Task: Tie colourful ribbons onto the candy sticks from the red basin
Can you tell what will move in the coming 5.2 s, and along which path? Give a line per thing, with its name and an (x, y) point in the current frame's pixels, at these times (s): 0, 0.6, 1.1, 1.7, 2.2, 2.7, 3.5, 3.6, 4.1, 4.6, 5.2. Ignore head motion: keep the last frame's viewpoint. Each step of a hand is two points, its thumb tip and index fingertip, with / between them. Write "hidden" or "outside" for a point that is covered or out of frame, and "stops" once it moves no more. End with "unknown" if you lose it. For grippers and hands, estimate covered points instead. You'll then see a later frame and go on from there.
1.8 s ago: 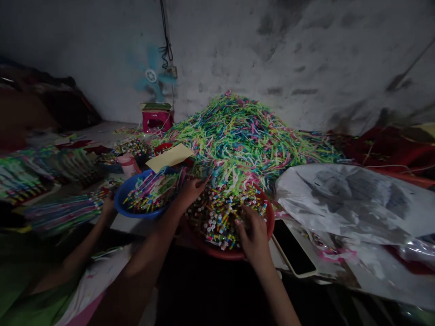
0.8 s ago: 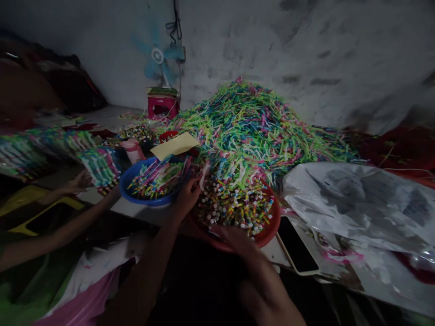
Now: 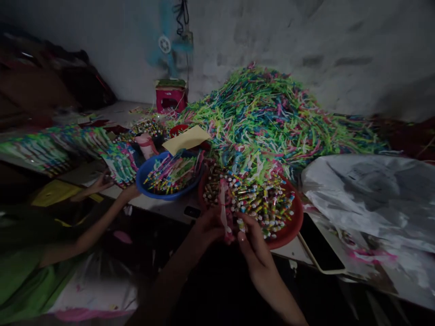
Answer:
pink and white ribbon: (225, 209) (194, 215) (192, 217) (199, 220) (201, 218) (202, 222) (195, 219) (194, 220) (201, 218) (203, 221) (198, 220)
striped candy stick: (241, 225) (222, 233) (221, 241) (215, 253) (216, 250) (220, 253) (215, 251) (215, 252) (219, 253) (222, 252) (216, 253)
left hand: (228, 232)/(229, 213) (205, 222)/(205, 216) (203, 222)/(203, 211) (209, 231)/(210, 223) (210, 229)/(207, 211) (214, 233)/(210, 213) (204, 230)/(205, 220) (203, 231)/(204, 222) (210, 231)/(211, 223) (213, 232)/(213, 224) (207, 231)/(208, 222)
right hand: (241, 232)/(239, 211) (224, 242)/(218, 224) (222, 247)/(218, 238) (215, 258)/(209, 261) (218, 258)/(209, 251) (222, 260)/(213, 251) (215, 259)/(209, 250) (215, 259)/(208, 250) (220, 259)/(212, 250) (224, 260)/(215, 254) (215, 260)/(208, 252)

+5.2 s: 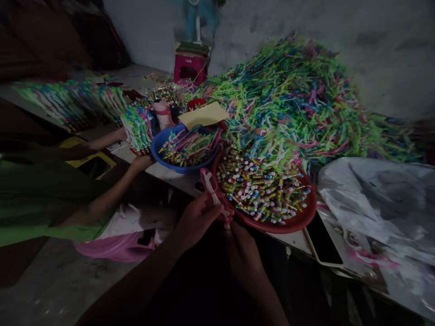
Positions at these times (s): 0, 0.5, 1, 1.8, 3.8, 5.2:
right hand: (227, 232)/(220, 224) (227, 233)/(220, 227) (233, 233)/(225, 228) (231, 235)/(223, 228) (255, 207)/(252, 205) (253, 223)/(249, 216)

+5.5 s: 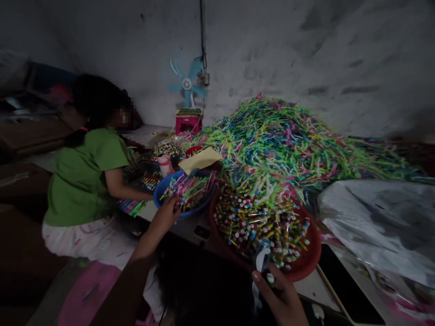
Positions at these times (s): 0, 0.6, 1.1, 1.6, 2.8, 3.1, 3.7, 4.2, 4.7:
blue and white ribbon: (260, 266) (260, 261) (238, 228) (232, 237) (226, 239) (223, 239) (199, 247) (200, 244) hidden
striped candy stick: hidden hidden (279, 261) (263, 269) (255, 269) (253, 274) (220, 275) (222, 276) hidden
left hand: (178, 207)/(182, 199) (251, 274)/(253, 270) (251, 250)/(249, 241) (249, 246)/(242, 229) (244, 249)/(238, 238) (244, 253)/(241, 243) (219, 260)/(223, 258) (218, 256)/(222, 252) unknown
right hand: (254, 274)/(251, 266) (257, 265)/(252, 258) (279, 266)/(270, 267) (259, 270)/(257, 264) (254, 276)/(250, 264) (250, 277)/(244, 271) (219, 279)/(212, 257) (221, 281)/(215, 258) (242, 268)/(254, 238)

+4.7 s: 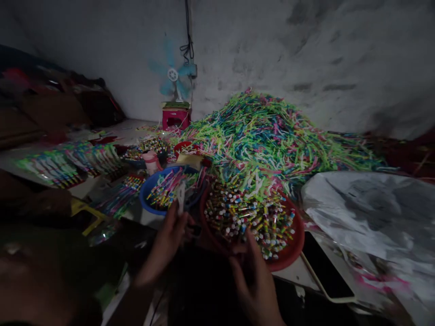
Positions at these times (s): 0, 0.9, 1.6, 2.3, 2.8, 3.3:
right hand: (233, 263)/(244, 233) (238, 230)/(236, 222) (244, 231)/(241, 227) (238, 234)/(240, 231) (236, 238)/(241, 230) (236, 238)/(240, 230)

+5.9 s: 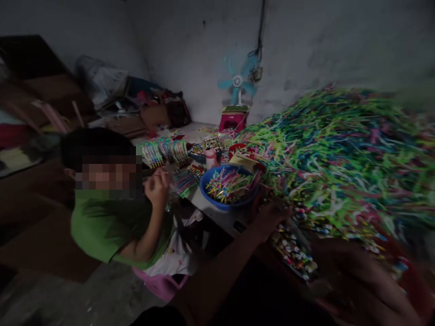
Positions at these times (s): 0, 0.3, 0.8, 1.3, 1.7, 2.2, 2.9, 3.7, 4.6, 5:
blue and white ribbon: (298, 232) (300, 233) (302, 226) (298, 229) (291, 221) (287, 220) (285, 220) (270, 203) hidden hidden
striped candy stick: hidden hidden hidden (348, 255) (322, 253) (315, 251) (311, 252) (290, 233) hidden hidden
left hand: (292, 207)/(288, 208) (292, 211)/(287, 210) (297, 219)/(288, 207) (293, 212)/(296, 205) (297, 222)/(289, 206) (295, 218)/(285, 205) (293, 219)/(284, 204) (273, 200)/(272, 196) (282, 250)/(303, 248) (321, 273)/(334, 273)
right hand: (323, 265)/(311, 251) (321, 256)/(317, 253) (335, 254)/(326, 251) (336, 251)/(338, 253) (314, 253)/(319, 251) (311, 251)/(313, 249) (303, 249)/(309, 254) (310, 254)/(309, 243) (391, 318)/(374, 303) (362, 325)/(351, 307)

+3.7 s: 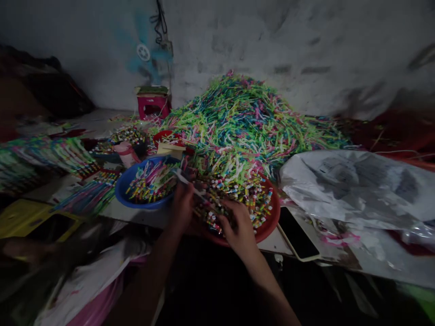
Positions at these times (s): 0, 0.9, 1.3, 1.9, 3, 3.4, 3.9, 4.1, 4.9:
pale green ribbon: hidden hidden hidden hidden (216, 174) (223, 202) stops
striped candy stick: hidden hidden hidden hidden (259, 222) (245, 215) (244, 217) (245, 217) (241, 218)
left hand: (191, 182)/(192, 178) (211, 219)/(222, 211) (235, 222)/(242, 217) (233, 181)/(232, 170) (219, 178)/(219, 173) (227, 201)/(227, 195) (227, 199)/(225, 193) (227, 200)/(225, 193) (225, 200)/(218, 188)
right hand: (223, 215)/(222, 206) (261, 232)/(255, 228) (252, 245)/(247, 237) (244, 224)/(245, 211) (254, 223)/(248, 214) (245, 216)/(239, 207) (245, 221)/(243, 216) (247, 221)/(243, 215) (242, 221)/(236, 213)

